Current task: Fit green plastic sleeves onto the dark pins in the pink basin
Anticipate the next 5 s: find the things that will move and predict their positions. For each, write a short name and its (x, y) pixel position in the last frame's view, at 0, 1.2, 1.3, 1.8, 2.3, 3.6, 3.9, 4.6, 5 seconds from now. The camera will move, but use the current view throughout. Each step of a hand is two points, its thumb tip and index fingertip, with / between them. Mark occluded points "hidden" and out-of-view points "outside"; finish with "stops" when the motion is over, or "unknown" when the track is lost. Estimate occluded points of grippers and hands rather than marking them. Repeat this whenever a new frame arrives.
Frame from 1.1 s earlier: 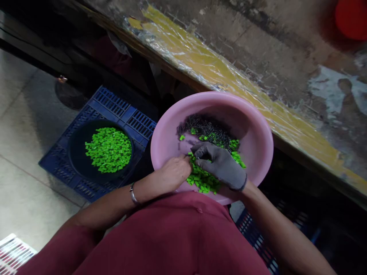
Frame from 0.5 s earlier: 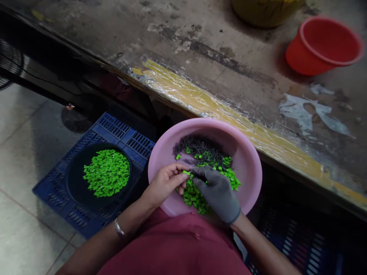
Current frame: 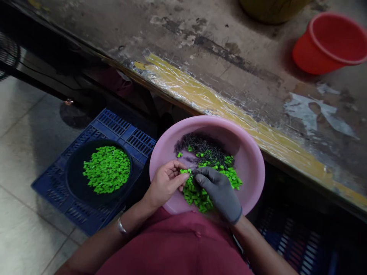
green plastic sleeve: (185, 172) (188, 171) (188, 171) (187, 172) (186, 172) (124, 189) hidden hidden hidden
thin dark pin: hidden hidden hidden hidden hidden hidden hidden (229, 154) (200, 174)
left hand: (191, 175)/(186, 171) (187, 180)/(187, 176) (188, 180)/(188, 176) (188, 178)/(187, 178) (187, 176)/(185, 177) (123, 191)/(125, 189) (160, 198)/(167, 194) (186, 185)/(189, 187) (193, 184)/(192, 182)
right hand: (197, 175)/(192, 177) (198, 177)/(193, 177) (197, 178)/(191, 178) (194, 181)/(189, 184) (196, 182)/(189, 178) (174, 180)/(174, 179) (176, 166)/(176, 167) (232, 157)/(225, 156) (204, 179)/(199, 175)

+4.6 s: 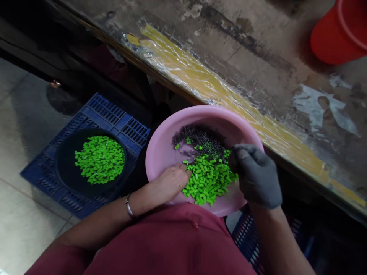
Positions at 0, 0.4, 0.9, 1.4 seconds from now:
thin dark pin: (231, 148) (198, 168) (204, 176) (192, 173)
left hand: (182, 177)/(186, 180) (190, 178)/(190, 176) (189, 169)/(187, 173) (189, 171)/(190, 176)
right hand: (234, 152)/(226, 150) (202, 173)/(198, 169) (201, 177)/(198, 178) (198, 179)/(192, 176)

